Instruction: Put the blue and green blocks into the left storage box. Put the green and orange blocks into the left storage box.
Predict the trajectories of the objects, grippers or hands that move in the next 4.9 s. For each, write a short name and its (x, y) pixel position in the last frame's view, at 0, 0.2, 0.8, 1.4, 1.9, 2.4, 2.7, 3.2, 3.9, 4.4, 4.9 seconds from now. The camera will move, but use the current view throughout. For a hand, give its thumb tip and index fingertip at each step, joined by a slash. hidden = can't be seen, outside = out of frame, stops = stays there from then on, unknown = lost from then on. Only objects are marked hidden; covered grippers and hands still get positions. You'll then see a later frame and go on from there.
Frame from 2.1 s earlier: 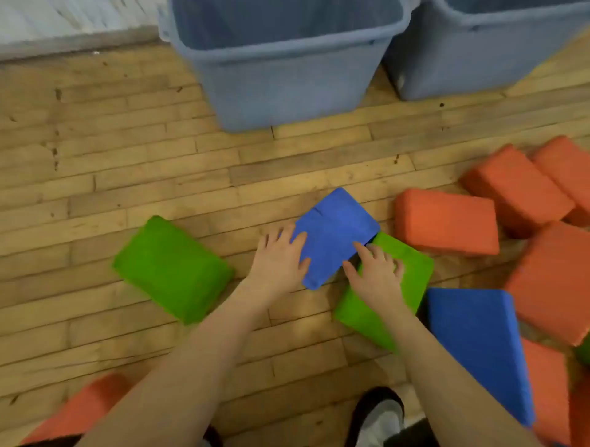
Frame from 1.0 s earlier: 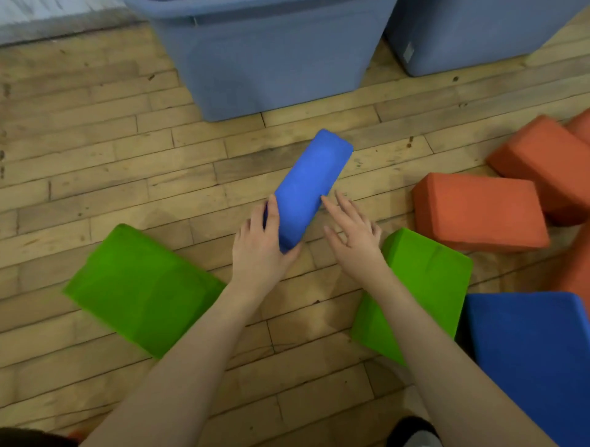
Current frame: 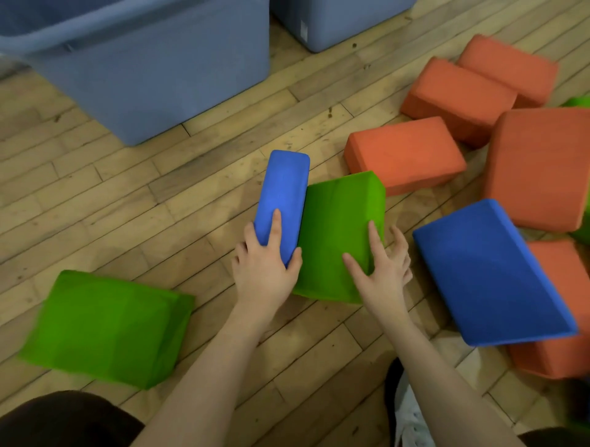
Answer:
blue foam block: (282, 203) (284, 201) outside outside outside stops
green foam block: (339, 237) (338, 235) outside outside outside outside outside hidden hidden hidden hidden
green foam block: (109, 327) (109, 327) (109, 327) (109, 327) (109, 327) (113, 327) (100, 337) (28, 417) (46, 426) (84, 373) (61, 309)
left hand: (296, 245)/(270, 207) (293, 245)/(268, 207) outside outside outside (72, 336)/(29, 335) (75, 358)/(19, 360) outside outside outside outside
right hand: (341, 252)/(370, 218) (337, 262)/(367, 221) outside outside outside/(8, 67) (94, 300)/(107, 262) (98, 326)/(103, 281) (28, 435)/outside outside outside/(1, 433) outside

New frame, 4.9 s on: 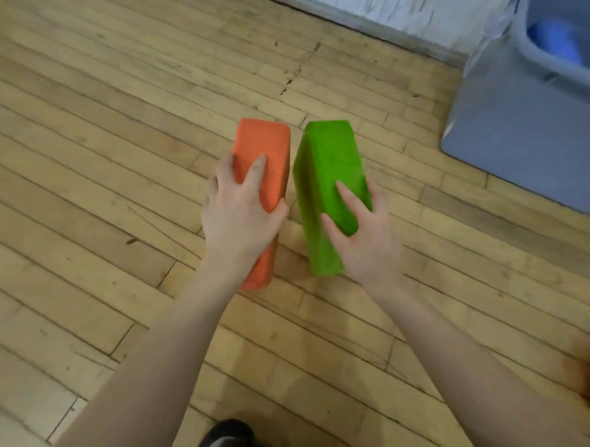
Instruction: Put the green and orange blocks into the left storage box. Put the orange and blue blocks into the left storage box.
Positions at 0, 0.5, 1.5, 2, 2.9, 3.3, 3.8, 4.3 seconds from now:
green foam block: (330, 194) outside outside stops
orange foam block: (259, 198) outside outside stops
left hand: (284, 199)/(261, 152) outside outside outside outside outside outside outside
right hand: (323, 213)/(339, 177) outside outside outside outside outside outside outside

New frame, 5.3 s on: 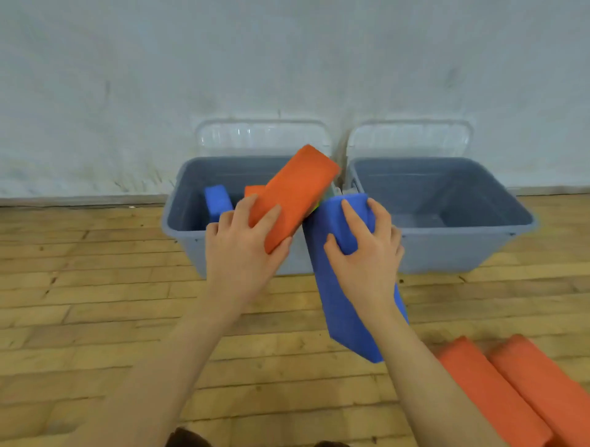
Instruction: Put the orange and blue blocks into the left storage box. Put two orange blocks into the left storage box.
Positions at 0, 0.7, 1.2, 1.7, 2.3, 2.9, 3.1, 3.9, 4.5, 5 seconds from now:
orange foam block: (290, 196) (271, 165) (279, 174) stops
blue foam block: (352, 275) (295, 186) (310, 191) stops
orange foam block: (489, 394) (489, 394) (489, 394) (489, 394) (484, 389) (457, 369) (464, 367) (471, 397) (420, 279) (233, 144)
orange foam block: outside outside outside outside outside outside outside outside (456, 336) (283, 186)
left hand: (286, 240)/(274, 213) (256, 169)/(251, 163) (347, 243)/(345, 230) (454, 335)/(453, 319) (446, 374)/(447, 355) (428, 382)/(438, 336) (442, 380)/(444, 350) (459, 418)/(458, 381) (403, 311)/(392, 283) (237, 192)/(222, 170)
right hand: (331, 237)/(342, 206) (288, 161)/(293, 152) (380, 250)/(380, 241) (477, 364)/(486, 351) (465, 404)/(473, 374) (466, 364)/(466, 354) (486, 382)/(496, 366) (466, 439)/(530, 442) (432, 326)/(465, 287) (268, 181)/(293, 143)

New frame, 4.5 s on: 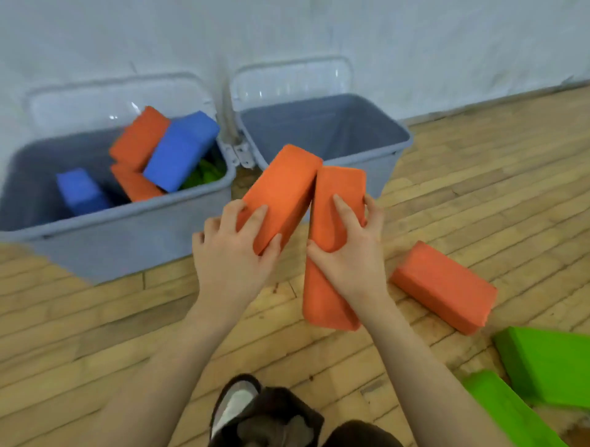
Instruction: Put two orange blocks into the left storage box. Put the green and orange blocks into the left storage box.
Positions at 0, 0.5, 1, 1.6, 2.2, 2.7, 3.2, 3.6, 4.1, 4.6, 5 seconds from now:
orange foam block: (279, 196) (27, 94) (20, 143) outside stops
orange foam block: (334, 247) (65, 113) (15, 115) (36, 166) (61, 175) stops
green foam block: (509, 410) (509, 410) (509, 410) (509, 410) (509, 410) (509, 410) outside (479, 421) (449, 405) outside (479, 444)
left hand: (276, 238)/(263, 213) (17, 142)/outside outside (4, 203)/outside (215, 209)/(215, 194) (415, 361)/(420, 339) (462, 427)/(481, 397) (442, 392)/(443, 372) (406, 398)/(421, 354) outside/(437, 412) outside/(446, 413)
right hand: (310, 245)/(334, 196) (55, 116)/(79, 60) (6, 113)/(16, 80) (55, 179)/(58, 169) (256, 210)/(258, 204) (448, 380)/(461, 368) outside/(502, 433) (463, 415)/(468, 399) (441, 392)/(450, 375) outside outside

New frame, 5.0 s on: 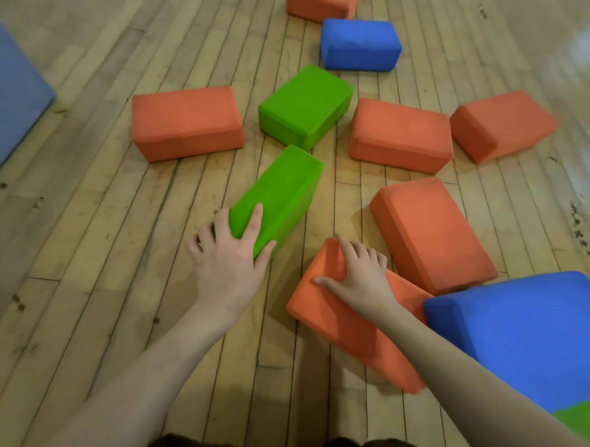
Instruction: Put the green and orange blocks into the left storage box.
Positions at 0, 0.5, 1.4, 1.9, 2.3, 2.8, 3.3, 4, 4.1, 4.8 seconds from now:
green foam block: (277, 200) (247, 210) (209, 196) outside hidden hidden hidden hidden hidden hidden
orange foam block: (361, 313) (342, 285) (300, 262) outside hidden hidden hidden hidden hidden hidden
left hand: (267, 244)/(251, 209) (244, 254)/(226, 220) (226, 244)/(208, 204) outside unknown
right hand: (314, 274)/(338, 227) (272, 309)/(282, 250) (258, 244)/(268, 183) outside unknown

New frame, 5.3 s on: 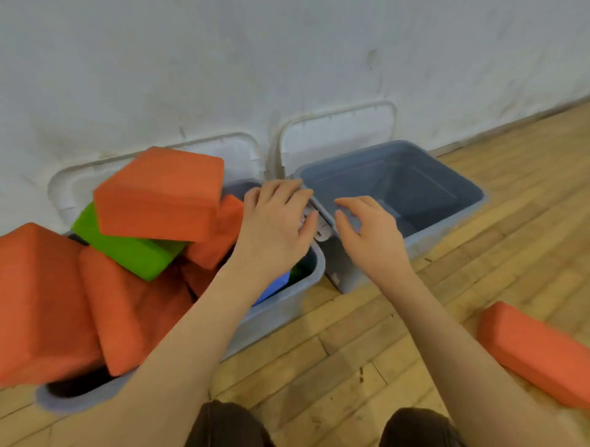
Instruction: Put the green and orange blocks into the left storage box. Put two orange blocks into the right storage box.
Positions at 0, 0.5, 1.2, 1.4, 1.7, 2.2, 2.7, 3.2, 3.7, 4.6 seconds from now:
orange foam block: (537, 352) (537, 352) (539, 361) (529, 369) (522, 364) (541, 425) outside outside outside outside
left hand: (311, 214)/(305, 199) (484, 320)/(482, 307) (514, 377)/(504, 348) (512, 411)/(500, 383) (508, 401)/(502, 361) (523, 409)/(508, 388) outside/(551, 422) outside outside outside
right hand: (337, 211)/(336, 200) (506, 335)/(506, 324) (541, 385)/(542, 373) (538, 399)/(538, 390) (530, 400)/(545, 380) (546, 422)/(554, 407) outside outside outside outside

